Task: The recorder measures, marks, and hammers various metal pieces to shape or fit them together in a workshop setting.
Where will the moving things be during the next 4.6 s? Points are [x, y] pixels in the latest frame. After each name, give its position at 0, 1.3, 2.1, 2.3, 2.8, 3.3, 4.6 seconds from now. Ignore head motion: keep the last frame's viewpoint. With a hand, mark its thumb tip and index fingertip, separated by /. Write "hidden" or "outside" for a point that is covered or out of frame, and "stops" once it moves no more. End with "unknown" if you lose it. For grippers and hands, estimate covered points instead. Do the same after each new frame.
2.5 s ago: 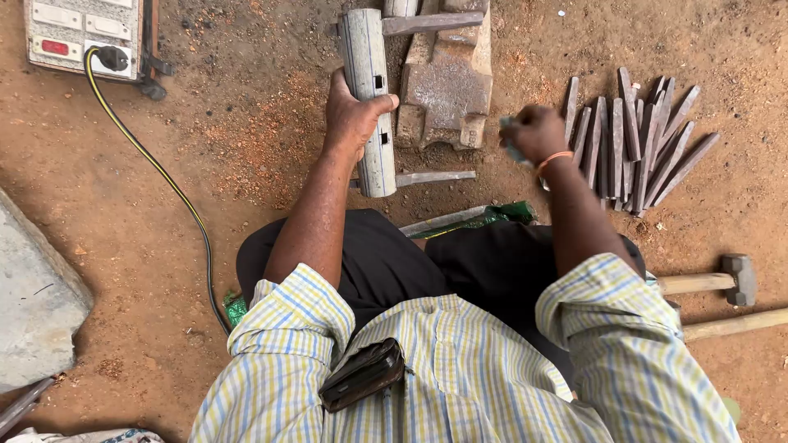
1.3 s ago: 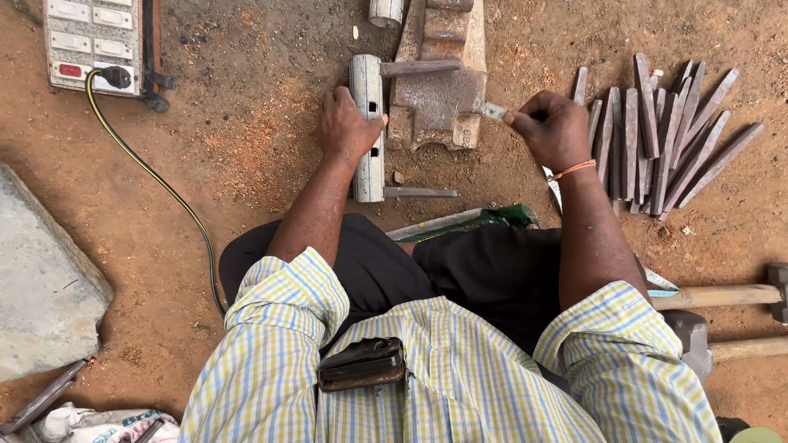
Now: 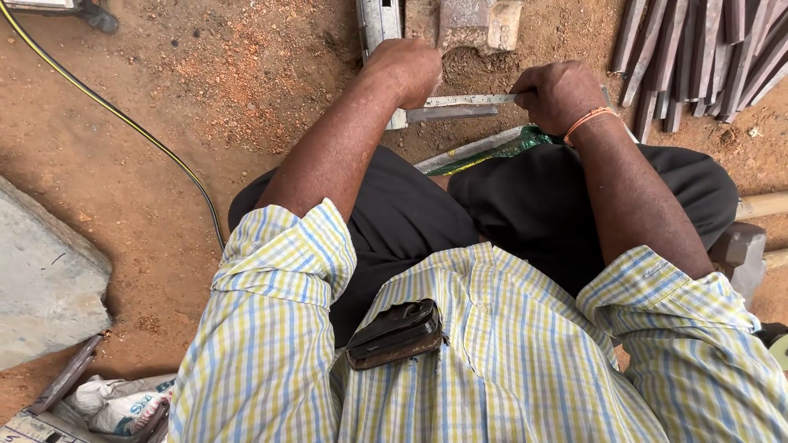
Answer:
slotted metal pipe with inserted spikes: [383, 27] [397, 78] [401, 75] [402, 75] [403, 77] [405, 77] [396, 66]
white and blue measuring tape: [486, 100] [568, 86] [568, 86] [568, 86] [568, 86] [568, 86] [577, 91]
left hand: [408, 90]/[416, 88] [415, 35]/[384, 20] [399, 39]/[388, 21] [400, 42]/[389, 24] [402, 43]/[383, 20] [403, 43]/[385, 22] [395, 50]/outside
right hand: [519, 97]/[517, 95] [501, 121]/[503, 90] [441, 139]/[420, 112] [441, 139]/[419, 113] [439, 140]/[421, 113] [438, 141]/[421, 114] [499, 102]/[497, 88]

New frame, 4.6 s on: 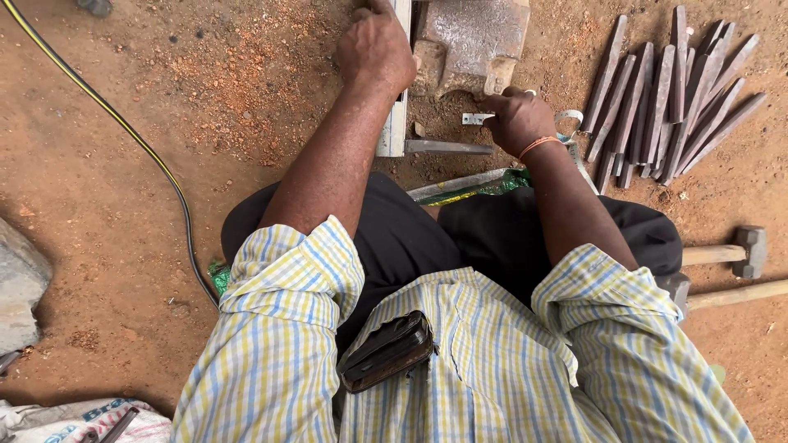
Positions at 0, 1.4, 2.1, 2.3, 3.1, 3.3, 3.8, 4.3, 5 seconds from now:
slotted metal pipe with inserted spikes: [396, 74] [389, 48] stops
white and blue measuring tape: [554, 118] [472, 125] [471, 127] [469, 126] [465, 125] [462, 124] [456, 124] [453, 126] [467, 129]
left hand: [392, 60]/outside [403, 107]/[411, 107] [400, 117]/[405, 115] [395, 117]/[400, 113] stops
right hand: [484, 121]/[482, 108] [501, 127]/[494, 114] [499, 124]/[492, 120] [500, 126]/[493, 120] [483, 146]/[484, 129] [479, 146]/[482, 128] [478, 146]/[480, 131] [480, 148]/[479, 134] [495, 135]/[496, 128]

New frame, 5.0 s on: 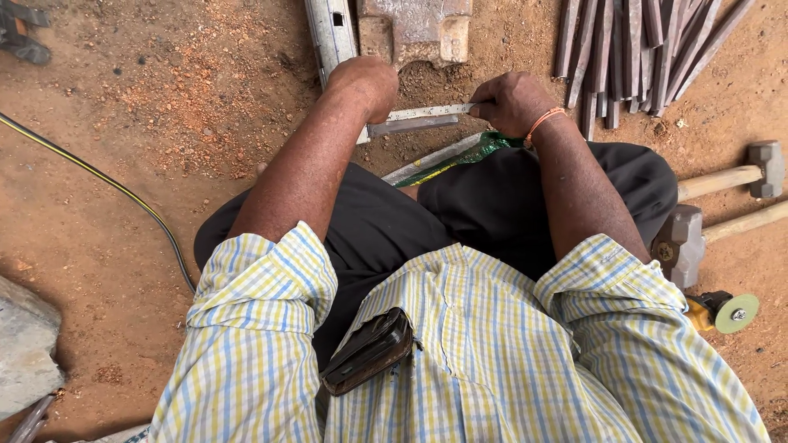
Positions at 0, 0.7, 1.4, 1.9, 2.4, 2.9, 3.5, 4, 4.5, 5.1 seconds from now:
slotted metal pipe with inserted spikes: [335, 44] [335, 44] [341, 52] [335, 29] [337, 25] [348, 42] [365, 40] [386, 59] stops
white and blue measuring tape: [441, 111] [440, 109] [556, 49] [556, 49] [556, 49] [535, 67] [528, 83] [460, 40] [454, 45] [470, 24]
left hand: [363, 109]/[365, 105] [364, 108]/[366, 105] [376, 51]/[316, 27] [356, 49]/[310, 17] [340, 58]/outside [352, 68]/[305, 4] [385, 56]/[324, 1] [445, 50]/[440, 43] [436, 52]/[426, 38] [433, 43]/[404, 21]
right hand: [472, 112]/[473, 104] [473, 110]/[474, 103] [481, 112]/[489, 77] [595, 146]/[614, 116] [598, 162]/[616, 142] [532, 51]/[534, 37] [518, 31]/[516, 29] [459, 38]/[455, 39] [451, 47]/[453, 45] [490, 41]/[496, 34]

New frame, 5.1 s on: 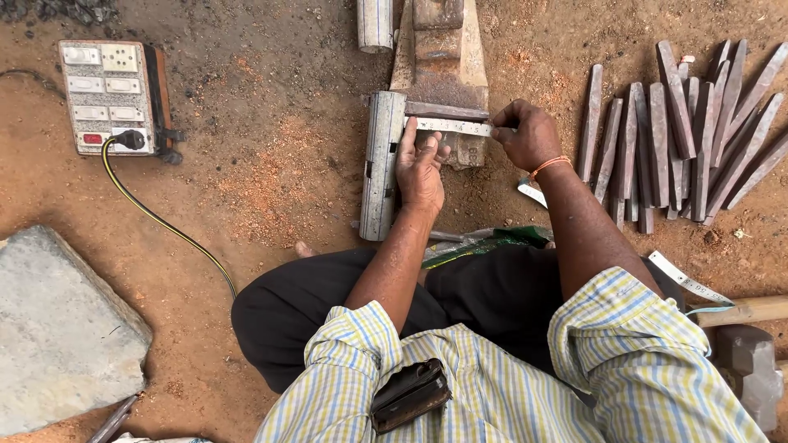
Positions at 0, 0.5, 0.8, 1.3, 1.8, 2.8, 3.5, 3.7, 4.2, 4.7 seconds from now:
white and blue measuring tape: [462, 127] [466, 125] [466, 127] [521, 115] [574, 96] stops
left hand: [433, 140]/[415, 120] [430, 136]/[411, 116] [425, 139]/[409, 120] [442, 140]/[427, 124] [207, 152]/[255, 132] [314, 173]/[293, 147] [414, 374]/[421, 324] [354, 355]/[354, 316] [384, 397]/[384, 349] [392, 404]/[397, 358]
right hand: [493, 133]/[499, 127] [503, 128]/[504, 122] [503, 129]/[502, 124] [564, 110]/[559, 102] [695, 109]/[665, 84] [556, 385]/[570, 354] [578, 385]/[599, 362] [586, 386]/[599, 378] [579, 390]/[588, 378] [572, 378]/[573, 368]

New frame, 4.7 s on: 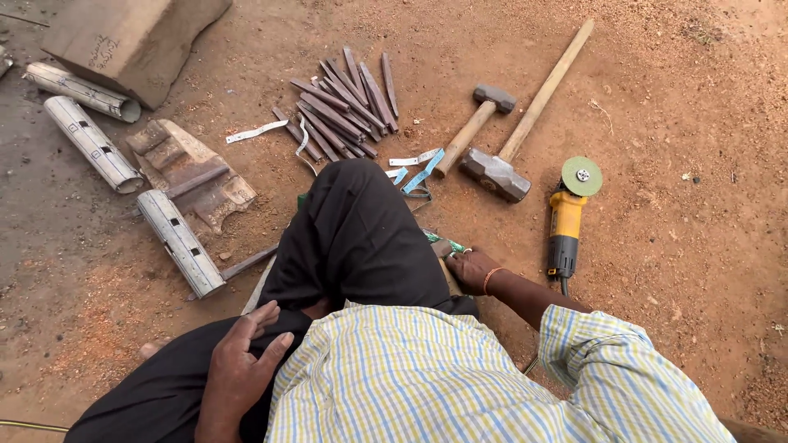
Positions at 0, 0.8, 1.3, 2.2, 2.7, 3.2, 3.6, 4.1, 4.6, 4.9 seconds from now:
slotted metal pipe with inserted spikes: [180, 242] [180, 242] [180, 242] [180, 242] [193, 257] [197, 259] stops
marker pen: hidden [348, 232] [336, 305] [245, 169] [204, 201] [214, 205] [202, 209] stops
left hand: [290, 335]/[271, 304] [309, 259]/[297, 218] [304, 310]/[308, 286] [160, 291]/[164, 291] [211, 268]/[200, 286] [214, 269]/[203, 283] stops
right hand: [459, 275]/[455, 269] [361, 245]/[356, 232] [345, 322]/[328, 299] [236, 175]/[233, 168] [195, 211]/[190, 204] [207, 217]/[204, 214] [198, 215]/[187, 209] [198, 215]/[187, 212] stops

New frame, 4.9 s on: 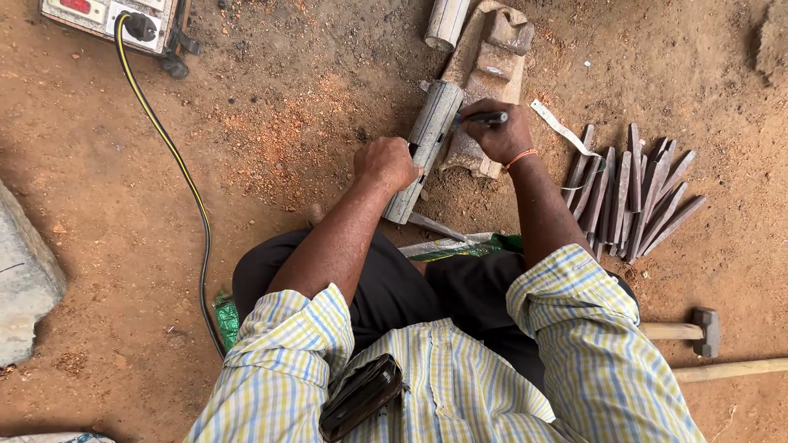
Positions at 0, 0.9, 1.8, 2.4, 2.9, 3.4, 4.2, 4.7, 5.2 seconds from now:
slotted metal pipe with inserted spikes: [422, 151] [428, 149] [430, 143] [429, 141] [428, 143] [421, 146] [425, 147] [441, 141] [452, 122]
marker pen: [484, 118] [447, 212] [443, 212] [439, 216] [443, 204] [436, 202] [436, 203] [463, 202] [474, 61]
left hand: [424, 173]/[400, 167] [425, 176]/[395, 164] [423, 173]/[397, 164] [422, 171]/[396, 163] [426, 180]/[394, 164] [424, 180]/[394, 166] [425, 180]/[397, 165] [428, 164]/[413, 160] [420, 145]/[430, 152]
right hand: [470, 121]/[467, 109] [430, 212]/[437, 203] [429, 213]/[434, 202] [426, 219]/[426, 208] [434, 202]/[433, 189] [438, 213]/[434, 202] [437, 215]/[431, 201] [449, 206]/[448, 184] [456, 71]/[459, 60]

